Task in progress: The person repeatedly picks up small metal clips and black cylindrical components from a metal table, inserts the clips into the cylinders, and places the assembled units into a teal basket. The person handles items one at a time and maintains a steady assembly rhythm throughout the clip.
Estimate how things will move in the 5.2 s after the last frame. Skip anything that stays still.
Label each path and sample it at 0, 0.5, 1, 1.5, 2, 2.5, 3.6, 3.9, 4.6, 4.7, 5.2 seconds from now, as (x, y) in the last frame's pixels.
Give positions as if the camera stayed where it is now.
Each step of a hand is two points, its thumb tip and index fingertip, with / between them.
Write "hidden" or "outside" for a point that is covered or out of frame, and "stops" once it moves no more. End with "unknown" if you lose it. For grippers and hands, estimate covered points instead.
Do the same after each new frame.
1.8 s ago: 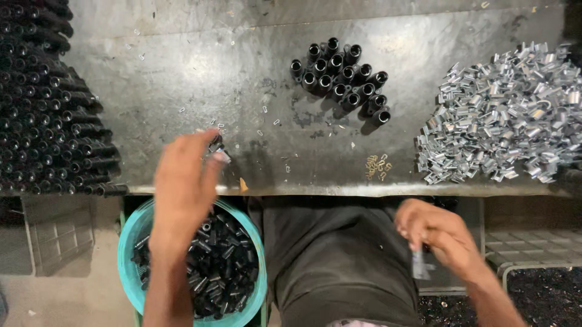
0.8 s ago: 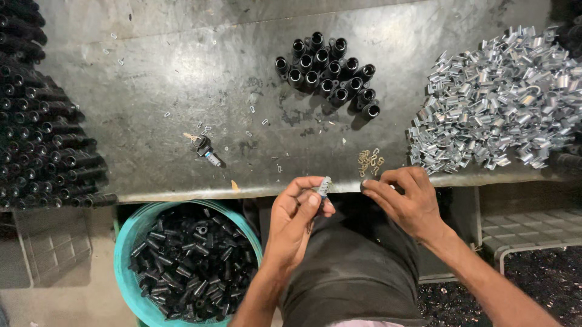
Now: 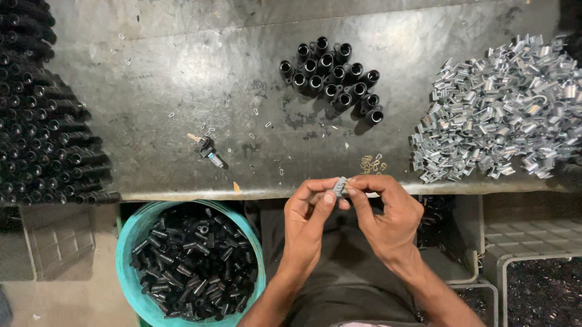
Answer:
grey lock core with keys: (339, 187) (357, 195) (385, 165) (370, 197) hidden hidden hidden hidden hidden hidden hidden
grey lock core with keys: (212, 155) (212, 155) (212, 155) (212, 155) (212, 155) (213, 174) (379, 188) (388, 175) hidden hidden hidden
black cylindrical lock housing: (343, 101) (343, 101) (345, 99) (352, 194) (413, 245) hidden hidden hidden hidden hidden hidden
black cylindrical lock housing: (330, 93) (330, 93) (330, 93) (330, 93) (330, 93) (330, 93) (330, 93) (331, 98) (348, 201) (340, 202) (404, 251)
left hand: (330, 195)/(338, 184) (349, 202)/(352, 194) (353, 130)/(346, 124) (347, 193)/(360, 179) (358, 260)/(369, 219) (224, 176)/(210, 164) (348, 166)/(342, 158) (340, 113)/(331, 109) (337, 200)/(348, 187) (330, 206)/(344, 192) (234, 219)/(228, 220)
right hand: (353, 186)/(360, 181) (362, 200)/(367, 179) (396, 173)/(379, 158) (360, 196)/(374, 186) (431, 232)/(422, 222) (366, 202)/(361, 177) (392, 187)/(373, 179) (391, 174)/(375, 172) (350, 205)/(362, 198) (344, 205)/(352, 202) (415, 233)/(405, 233)

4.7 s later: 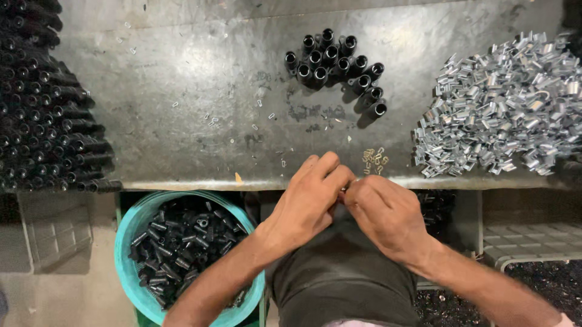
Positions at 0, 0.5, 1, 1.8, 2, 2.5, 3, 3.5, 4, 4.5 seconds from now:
black cylindrical lock housing: (343, 192) (405, 243) hidden hidden hidden hidden hidden hidden hidden hidden
bunch of lock cores with keys: hidden hidden hidden hidden hidden hidden hidden hidden (171, 229) (232, 117)
left hand: (333, 196)/(347, 182) (235, 211)/(230, 212) (235, 152)/(230, 141) (244, 195)/(239, 183) (242, 187)/(237, 174) (237, 176)/(232, 164) (214, 155)/(208, 140) (215, 187)/(214, 173) (180, 245)/(186, 215) (234, 154)/(232, 109)
right hand: (347, 196)/(355, 193) (416, 226)/(407, 227) (469, 250)/(458, 236) (420, 240)/(415, 233) (418, 240)/(412, 233) (426, 236)/(421, 231) (432, 224)/(423, 217) (436, 220)/(427, 214) (410, 213)/(402, 205) (380, 223)/(372, 213)

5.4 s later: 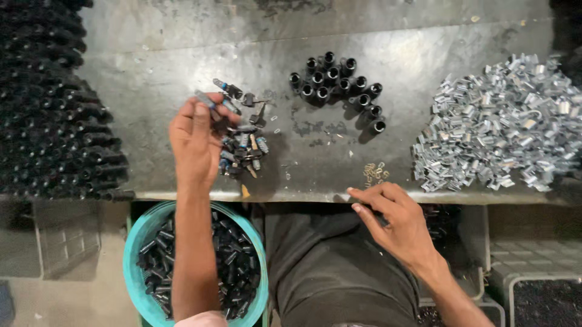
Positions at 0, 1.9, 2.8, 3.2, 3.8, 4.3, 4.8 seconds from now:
grey lock core with keys: hidden hidden hidden hidden (327, 174) (334, 175) (371, 168)
left hand: (200, 104)/(214, 100) outside (213, 88)/(219, 100) (269, 156)/(295, 163) (317, 177)/(325, 171) (328, 184)/(332, 175) (324, 104)/(317, 98)
right hand: (356, 206)/(351, 188) (361, 249)/(352, 234) (357, 188)/(360, 169) (360, 206)/(353, 185) (363, 184)/(363, 172) (344, 177)/(348, 167) (372, 165)/(363, 159)

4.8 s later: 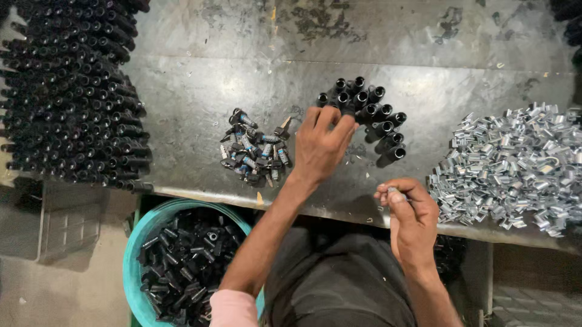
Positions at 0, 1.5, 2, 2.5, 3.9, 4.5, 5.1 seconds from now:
black cylindrical lock housing: (346, 112) (384, 238) (358, 244) hidden hidden hidden hidden
grey lock core with keys: hidden hidden hidden hidden (342, 215) (395, 209) (362, 215)
black cylindrical lock housing: (332, 105) (332, 105) (332, 105) (332, 105) (332, 105) (332, 105) (345, 211)
left hand: (354, 128)/(349, 121) (370, 241)/(381, 229) (346, 255)/(358, 222) (289, 154)/(289, 144) (330, 215)/(337, 221) (347, 137)/(331, 125) (347, 223)/(352, 203)
right hand: (395, 191)/(386, 184) (384, 247)/(392, 231) (369, 235)/(364, 232) (384, 255)/(382, 234) (354, 220)/(362, 214) (401, 208)/(383, 202) (371, 222)/(369, 210)

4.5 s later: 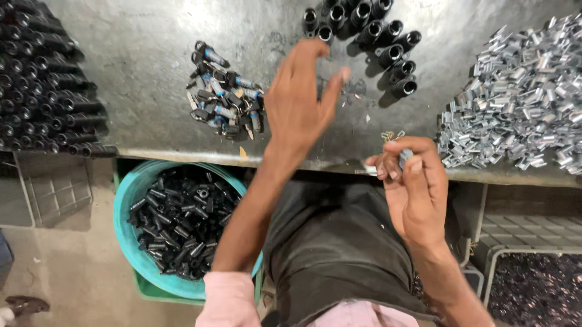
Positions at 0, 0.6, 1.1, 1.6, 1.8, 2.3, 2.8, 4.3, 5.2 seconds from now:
grey lock core with keys: (405, 160) (364, 167) hidden hidden hidden hidden hidden hidden hidden
black cylindrical lock housing: (324, 35) (344, 165) (355, 176) hidden hidden hidden hidden hidden hidden
grey lock core with keys: hidden hidden hidden hidden hidden (330, 160) (352, 166) hidden hidden
black cylindrical lock housing: (310, 19) (310, 19) (310, 19) (310, 19) (310, 19) (310, 19) (310, 19) (350, 173) hidden
left hand: (343, 70)/(322, 53) (345, 179)/(352, 156) (339, 178)/(357, 161) (288, 145)/(303, 130) (241, 81)/(242, 69) (321, 165)/(333, 155) (341, 173)/(346, 163) (338, 171)/(359, 150) (299, 122)/(315, 106)
right hand: (412, 159)/(389, 151) (374, 176)/(371, 161) (354, 184)/(372, 180) (450, 232)/(445, 208) (383, 175)/(387, 146) (374, 185)/(375, 174) (368, 170)/(376, 165) (356, 178)/(358, 170) (387, 180)/(390, 173)

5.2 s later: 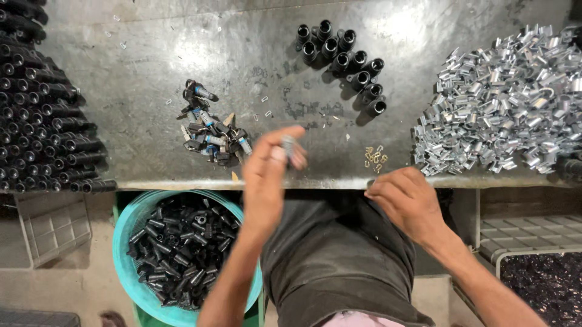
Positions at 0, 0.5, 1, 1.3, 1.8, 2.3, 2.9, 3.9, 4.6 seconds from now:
grey lock core with keys: (288, 148) (347, 175) (384, 191) (381, 182) (410, 192) (386, 170) (346, 189) hidden hidden
black cylindrical lock housing: (376, 108) (376, 108) (376, 108) (376, 108) (376, 108) (339, 175) (320, 187) (420, 243) hidden
left hand: (282, 148)/(296, 132) (343, 182)/(351, 168) (370, 194)/(372, 191) (372, 189)/(374, 185) (399, 178)/(388, 174) (366, 166)/(342, 152) (332, 192)/(334, 160) (314, 216)/(335, 191) (308, 179)/(315, 169)
right hand: (372, 195)/(375, 188) (362, 180)/(368, 172) (378, 194)/(391, 180) (395, 185)/(401, 177) (428, 190)/(403, 179) (397, 181)/(382, 158) (359, 198)/(355, 187) (436, 230)/(426, 219) (370, 193)/(369, 171)

